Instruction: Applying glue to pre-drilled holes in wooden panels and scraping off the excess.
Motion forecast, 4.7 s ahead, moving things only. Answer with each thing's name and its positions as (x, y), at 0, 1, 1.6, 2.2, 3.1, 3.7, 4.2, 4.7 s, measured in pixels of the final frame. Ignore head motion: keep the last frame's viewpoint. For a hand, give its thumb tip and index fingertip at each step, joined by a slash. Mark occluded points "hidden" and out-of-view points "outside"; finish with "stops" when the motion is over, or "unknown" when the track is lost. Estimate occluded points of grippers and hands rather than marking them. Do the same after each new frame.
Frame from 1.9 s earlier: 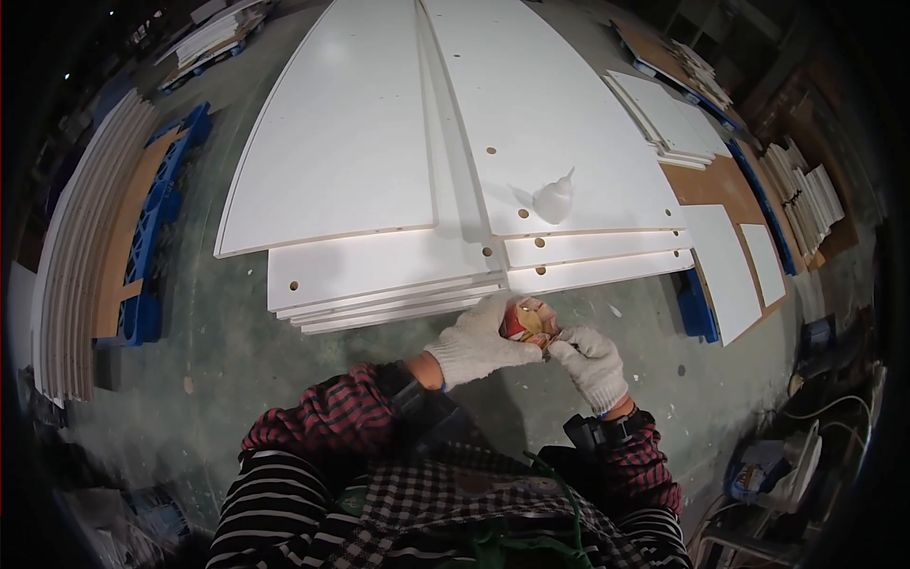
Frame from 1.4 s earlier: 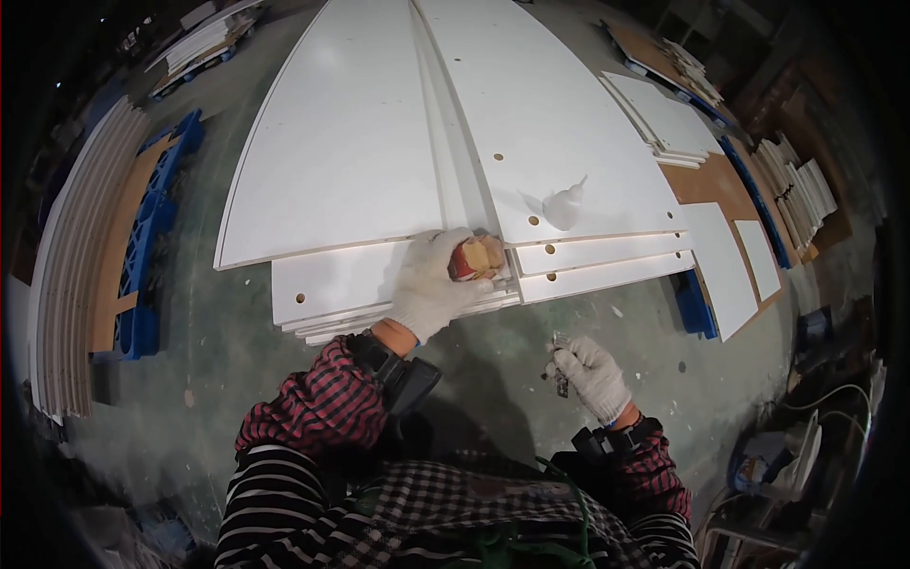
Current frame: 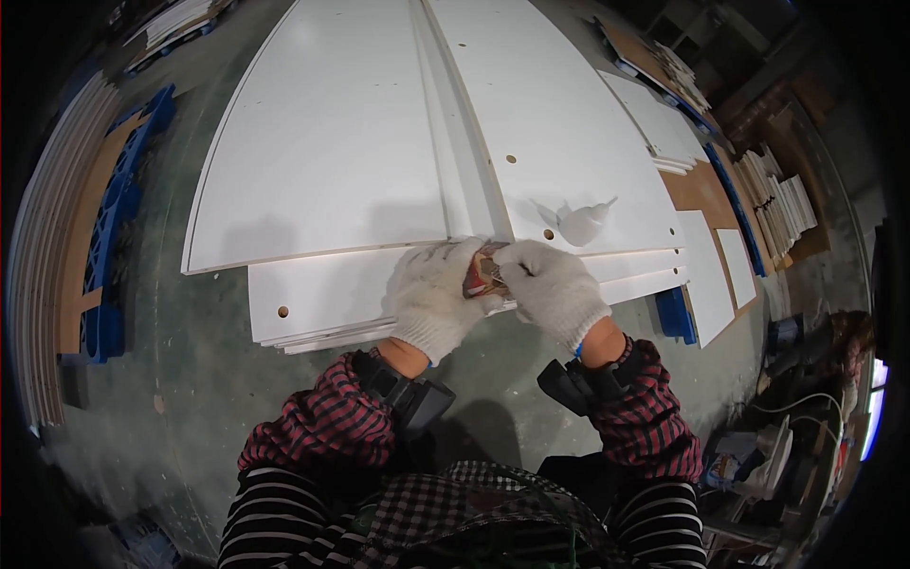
metal scraper blade: (493, 270) (546, 263) (543, 263) (537, 265) (542, 271) stops
right hand: (508, 266)/(503, 262) (561, 264)/(554, 259) (556, 263)/(548, 258) (553, 266)/(546, 259) (558, 272)/(546, 264) (556, 267)/(545, 260) (559, 267)/(547, 261) (559, 272)/(547, 267)

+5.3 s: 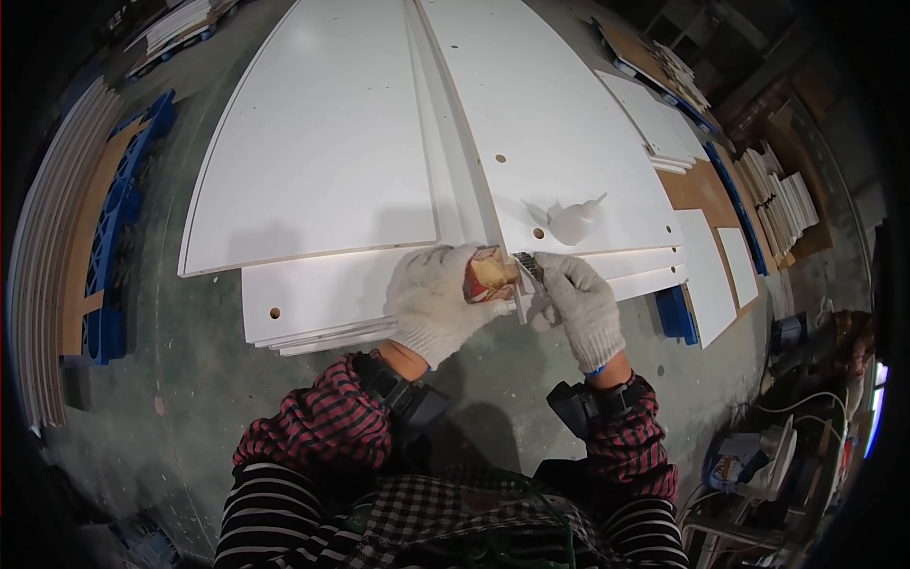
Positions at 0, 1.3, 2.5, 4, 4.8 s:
metal scraper blade: (535, 269) (534, 267) (628, 229) (608, 235) (608, 235)
white plastic glue bottle: (574, 222) (574, 222) (574, 222) (568, 278) (563, 283)
right hand: (549, 271)/(538, 263) (549, 271)/(539, 264) (635, 240)/(636, 227) (561, 279)/(559, 267) (558, 294)/(555, 264)

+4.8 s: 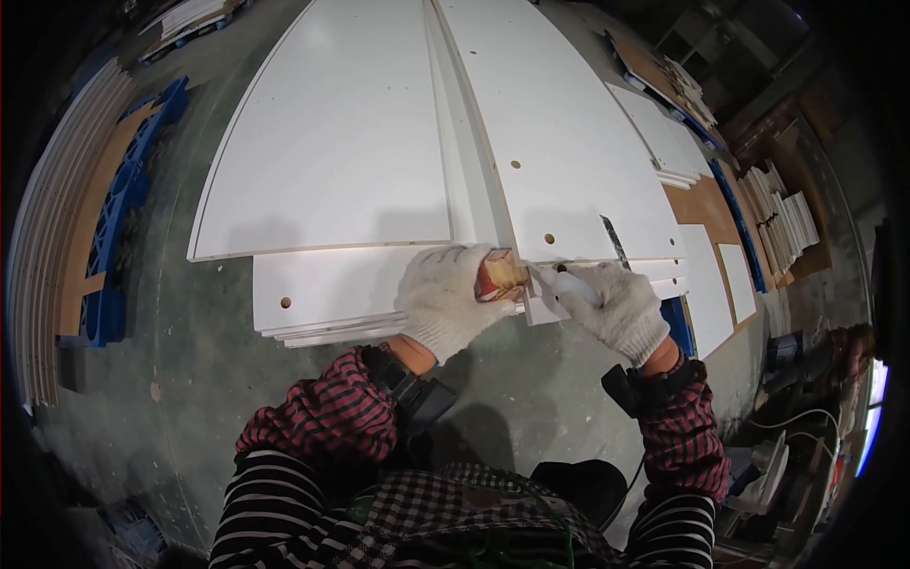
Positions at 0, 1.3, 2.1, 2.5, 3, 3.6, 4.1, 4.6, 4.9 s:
white plastic glue bottle: (570, 287) (569, 285) (568, 284) (570, 286) (569, 287) (593, 292) (596, 310) stops
right hand: (566, 298)/(564, 269) (564, 290)/(554, 269) (561, 295)/(556, 269) (563, 301)/(560, 270) (566, 289)/(564, 276) (581, 299)/(583, 275) (583, 320)/(589, 300) stops

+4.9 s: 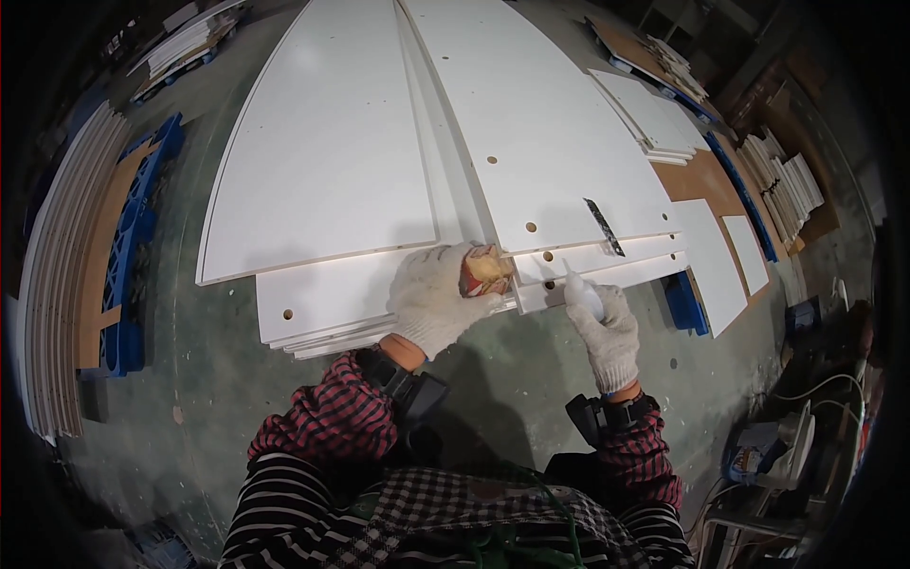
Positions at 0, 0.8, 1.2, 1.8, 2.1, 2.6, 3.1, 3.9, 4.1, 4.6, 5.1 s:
white plastic glue bottle: (583, 296) (547, 288) (560, 260) (552, 257) (542, 260) (549, 260) (601, 302) (530, 328) (559, 319) (565, 315) (571, 311)
left hand: (491, 300)/(470, 250) (491, 296)/(476, 252) (494, 297)/(474, 251) (495, 299)/(477, 252) (497, 298)/(479, 253) (494, 299)/(475, 253) (492, 295)/(477, 252) (488, 296)/(473, 255) (489, 297)/(477, 255) (491, 296)/(475, 255) (493, 316)/(484, 264)
right hand: (570, 311)/(577, 288) (541, 297)/(558, 276) (548, 275)/(561, 249) (528, 268)/(539, 253) (521, 269)/(524, 257) (529, 269)/(535, 259) (587, 314)/(597, 296) (527, 336)/(528, 324) (551, 332)/(555, 318) (566, 325)/(566, 303) (567, 322)/(571, 300)

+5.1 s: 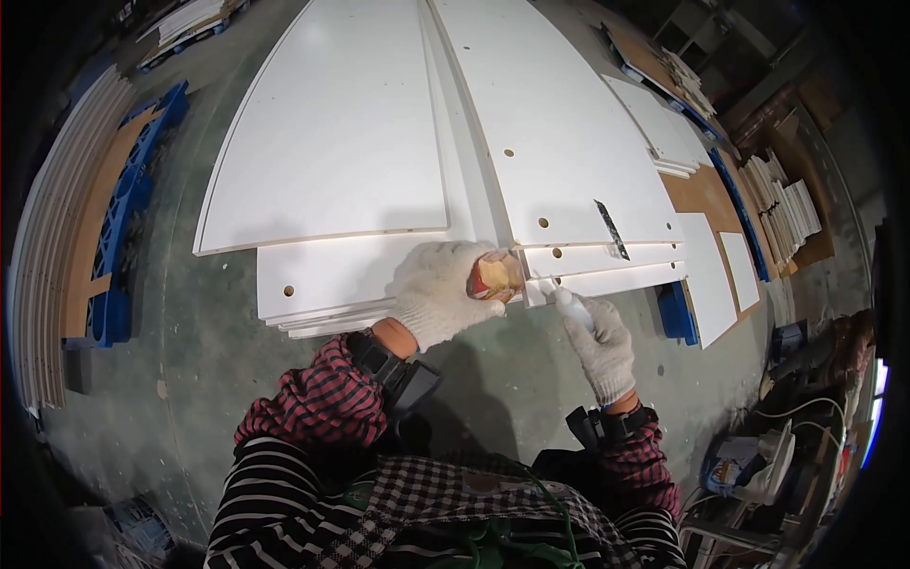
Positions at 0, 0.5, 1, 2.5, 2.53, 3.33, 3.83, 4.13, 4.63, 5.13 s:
small red container of tan filler: (493, 276) (493, 279) (494, 279) (493, 281) (494, 281) (467, 260) stops
metal scraper blade: (611, 229) (611, 229) (611, 229) (611, 229) (611, 229) (611, 229) (611, 229) (610, 222) (620, 227) (510, 264)
white plastic glue bottle: (573, 309) (566, 312) (568, 311) (572, 303) (571, 303) (465, 317) (441, 293) (422, 254) stops
left hand: (497, 307)/(492, 254) (495, 308)/(490, 254) (498, 311)/(490, 256) (497, 311)/(489, 258) (496, 311)/(488, 258) (454, 283)/(446, 225) (450, 314)/(455, 303) (431, 268)/(434, 262) (429, 265)/(432, 260) (428, 260)/(435, 263)
right hand: (568, 319)/(573, 298) (563, 322)/(570, 301) (567, 322)/(572, 296) (566, 314)/(568, 299) (565, 316)/(566, 298) (470, 331)/(466, 318) (450, 322)/(442, 311) (619, 233)/(630, 220) (614, 242)/(616, 237) (529, 284)/(522, 259)

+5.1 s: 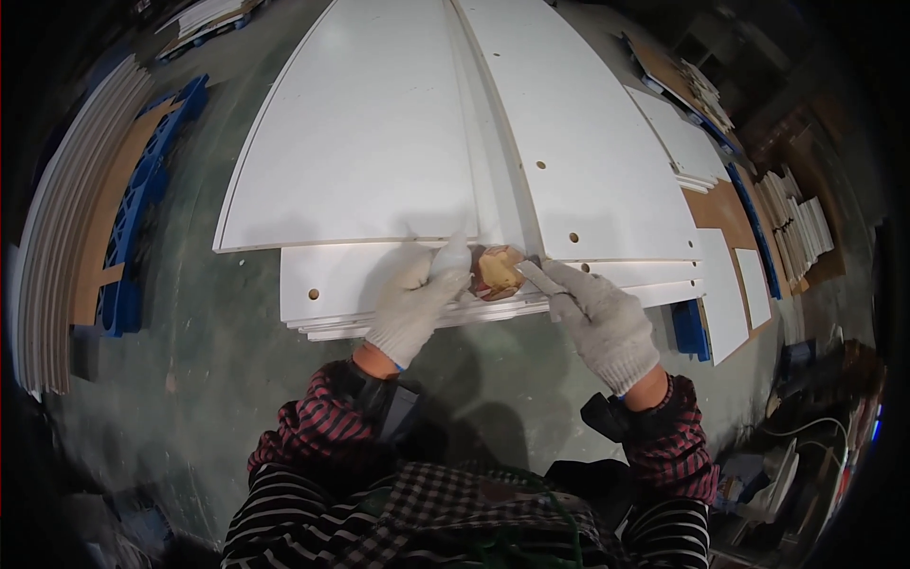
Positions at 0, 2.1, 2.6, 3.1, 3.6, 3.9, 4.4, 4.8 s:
metal scraper blade: (540, 279) (586, 299) (589, 294) (583, 302) stops
right hand: (558, 300)/(553, 274) (606, 298)/(596, 297) (610, 298)/(601, 296) (602, 310)/(593, 303) (602, 315)/(594, 301) stops

